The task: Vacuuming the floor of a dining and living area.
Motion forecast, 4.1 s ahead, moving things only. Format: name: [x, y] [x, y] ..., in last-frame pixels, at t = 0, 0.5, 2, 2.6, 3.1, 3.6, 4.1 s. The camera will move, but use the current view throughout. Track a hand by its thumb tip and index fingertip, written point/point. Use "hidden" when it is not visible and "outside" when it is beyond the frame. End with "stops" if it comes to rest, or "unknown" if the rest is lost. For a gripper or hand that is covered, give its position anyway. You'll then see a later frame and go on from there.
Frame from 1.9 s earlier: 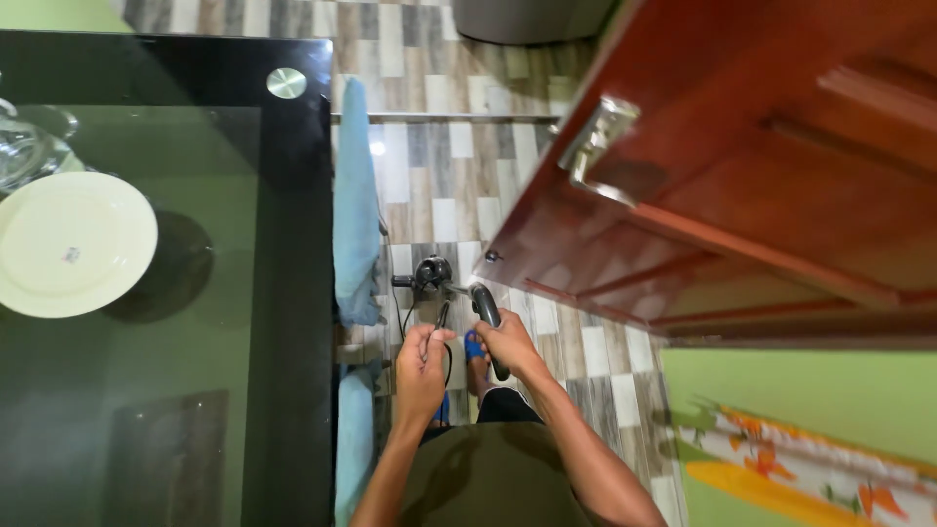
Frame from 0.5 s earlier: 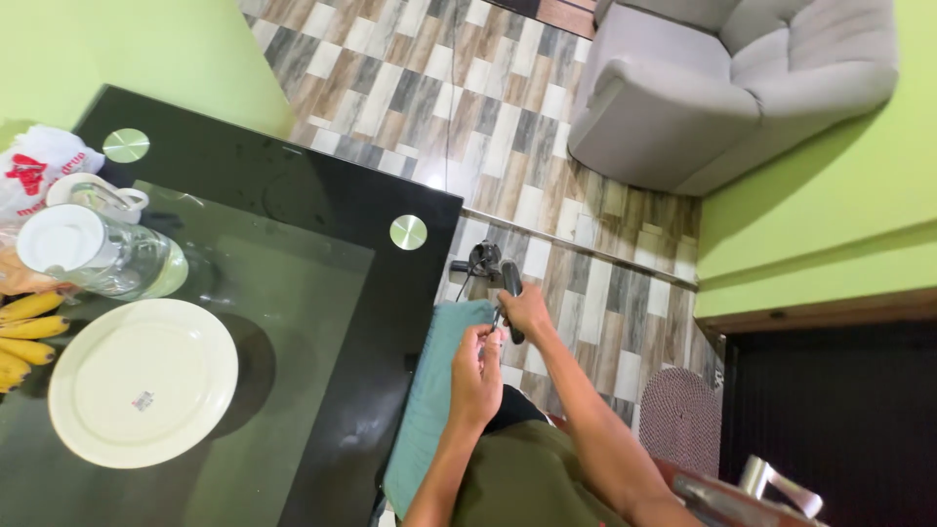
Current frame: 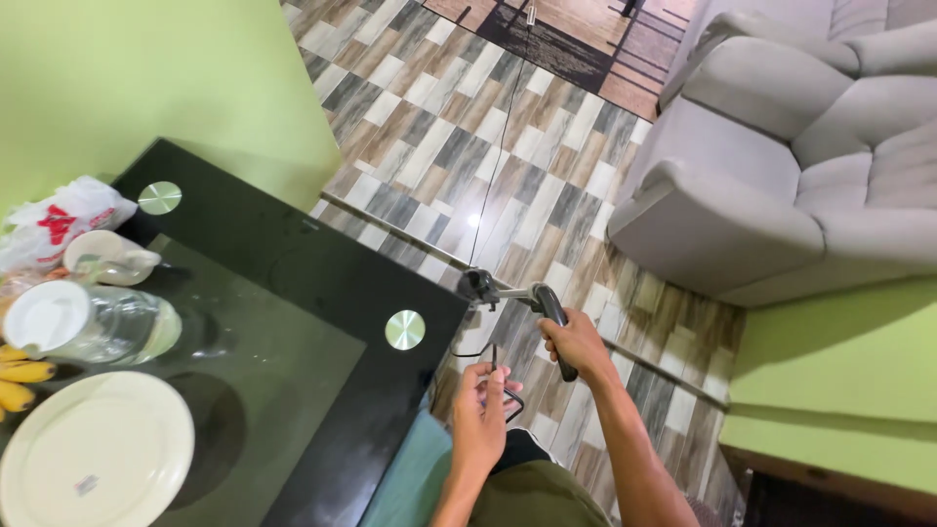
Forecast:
black stick vacuum cleaner: [490, 290] [541, 203] [478, 132] [396, 93] [421, 86] [448, 66] [407, 51]
black power cord: [493, 362] [536, 276] [491, 132] [447, 82] [477, 31] outside [451, 0]
left hand: [499, 373]/[503, 372] [541, 290]/[546, 286] [497, 134]/[499, 137] [455, 80]/[458, 86] [487, 30]/[488, 36] outside outside/[459, 8]
right hand: [541, 320]/[543, 327] [563, 265]/[568, 269] [533, 153]/[531, 154] [431, 103]/[445, 114] [470, 92]/[476, 102] [459, 63]/[472, 77] [445, 70]/[454, 81]

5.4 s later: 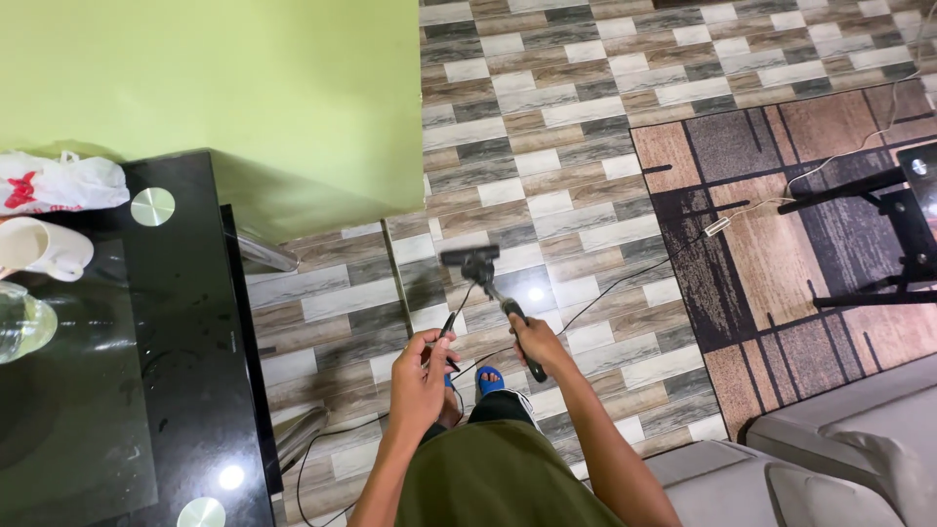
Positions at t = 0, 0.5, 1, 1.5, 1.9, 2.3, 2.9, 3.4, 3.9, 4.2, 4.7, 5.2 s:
black stick vacuum cleaner: [483, 278] [491, 249] [493, 243] [489, 254] [494, 264] [496, 272] [503, 268] [501, 240] [487, 216] [498, 277] [506, 248] [523, 248]
black power cord: [445, 329] [467, 301] [472, 301] [453, 312] [449, 307] [444, 311] [446, 309] [436, 316] [446, 327] [461, 311] [508, 307] [575, 325]
left hand: [446, 341]/[452, 338] [471, 312]/[474, 309] [475, 310]/[479, 307] [455, 322]/[460, 319] [450, 318]/[458, 314] [446, 321]/[454, 316] [447, 319]/[453, 314] [437, 327]/[444, 321] [447, 339]/[453, 334] [461, 320]/[468, 319] [512, 315]/[517, 313] [583, 334]/[584, 330]
right hand: [512, 315]/[510, 335] [515, 273]/[518, 294] [522, 286]/[524, 305] [502, 279]/[501, 302] [512, 303]/[514, 322] [510, 297]/[523, 287] [524, 317]/[527, 309] [528, 274]/[537, 265] [510, 271]/[520, 260] [533, 312]/[542, 302] [532, 277]/[537, 266] [553, 293]/[557, 294]

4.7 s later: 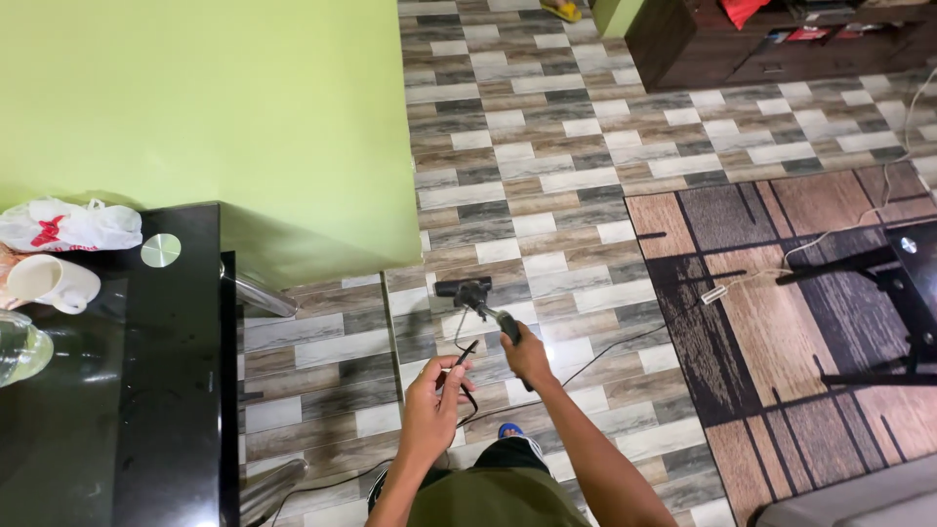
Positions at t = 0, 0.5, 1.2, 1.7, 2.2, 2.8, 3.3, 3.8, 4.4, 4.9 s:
black stick vacuum cleaner: [479, 303] [498, 305] [494, 315] [494, 376] [502, 324] [531, 294] [523, 223] [544, 315] [547, 344] [558, 374]
black power cord: [460, 359] [525, 381] [467, 424] [447, 436] [443, 444] [507, 362] [519, 343] [523, 401] [510, 471] [514, 467]
left hand: [461, 367]/[468, 365] [531, 391]/[535, 387] [467, 439]/[473, 432] [445, 451]/[454, 443] [443, 454]/[449, 449] [509, 369]/[511, 366] [524, 350]/[522, 346] [530, 409]/[530, 404] [515, 481]/[518, 473] [517, 479]/[520, 472]
right hand: [502, 333]/[509, 323] [525, 350]/[530, 352] [522, 365]/[530, 362] [518, 412]/[520, 419] [526, 382]/[536, 389] [556, 326]/[559, 340] [546, 263]/[552, 276] [578, 366]/[584, 380] [553, 384]/[559, 385] [580, 430]/[585, 436]

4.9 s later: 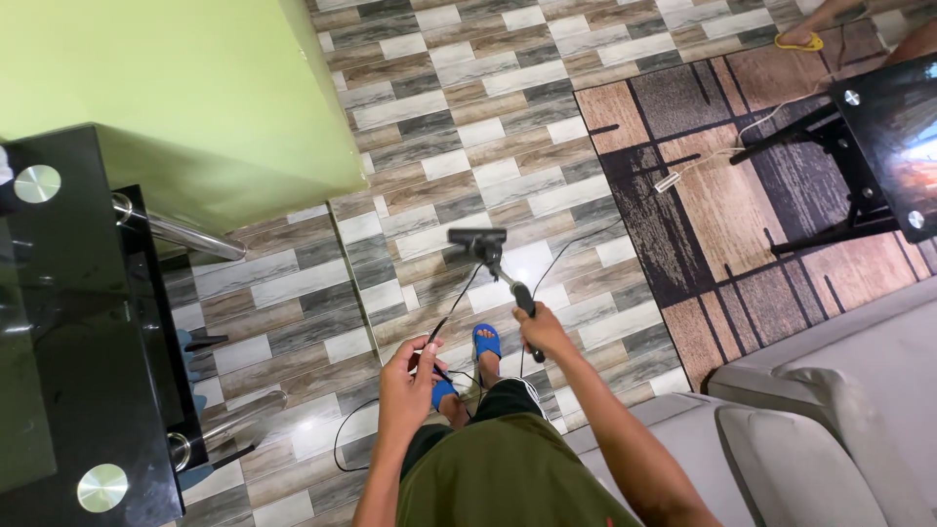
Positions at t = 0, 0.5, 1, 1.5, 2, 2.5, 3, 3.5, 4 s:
black stick vacuum cleaner: [490, 259] [496, 261] [487, 156] [460, 75] [494, 130] [553, 240] [555, 215] [580, 235] [558, 125]
black power cord: [432, 337] [453, 311] [462, 216] [475, 161] [512, 195] [571, 275] [593, 291] [594, 262] [584, 149]
left hand: [433, 345]/[440, 342] [454, 320]/[460, 318] [466, 221]/[469, 221] [483, 166]/[482, 163] [519, 199]/[518, 197] [581, 281]/[580, 275] [600, 298]/[596, 291] [603, 266]/[600, 261] [592, 151]/[587, 149]
right hand: [515, 307]/[523, 314] [525, 306]/[531, 310] [511, 192]/[519, 202] [487, 103]/[497, 116] [540, 158]/[551, 161] [590, 274]/[599, 281] [592, 264]/[599, 263] [608, 266]/[611, 264] [585, 161]/[587, 166]

